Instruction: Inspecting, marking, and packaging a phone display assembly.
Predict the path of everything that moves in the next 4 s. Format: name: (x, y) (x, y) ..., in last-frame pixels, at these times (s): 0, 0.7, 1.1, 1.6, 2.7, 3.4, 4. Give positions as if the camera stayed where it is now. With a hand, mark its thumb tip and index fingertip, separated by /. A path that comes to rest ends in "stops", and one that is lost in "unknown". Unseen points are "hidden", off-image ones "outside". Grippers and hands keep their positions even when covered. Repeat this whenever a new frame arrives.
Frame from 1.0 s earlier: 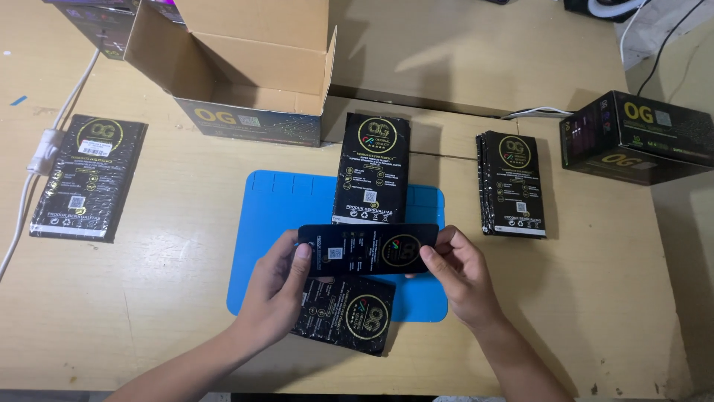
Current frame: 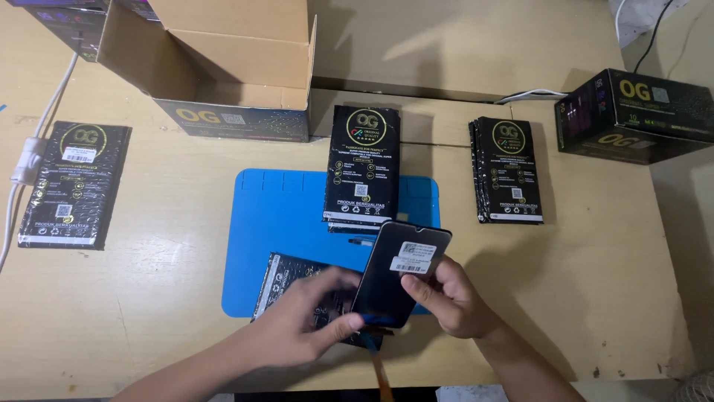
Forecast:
phone display assembly with orange flex cable: (399, 275) (373, 244) (370, 222) (365, 228) (372, 225) (444, 177) (397, 195)
left hand: (362, 317)/(363, 288) (360, 312)/(371, 271) (361, 302)/(369, 315) (356, 304)/(373, 325) (368, 307)/(371, 308) (371, 327)/(375, 287) (362, 375)/(371, 355)
right hand: (408, 281)/(395, 260) (377, 296)/(384, 298) (379, 289)/(366, 271) (379, 289)/(378, 292) (375, 295)/(374, 300) (445, 243)/(438, 243) (404, 255)/(393, 252)

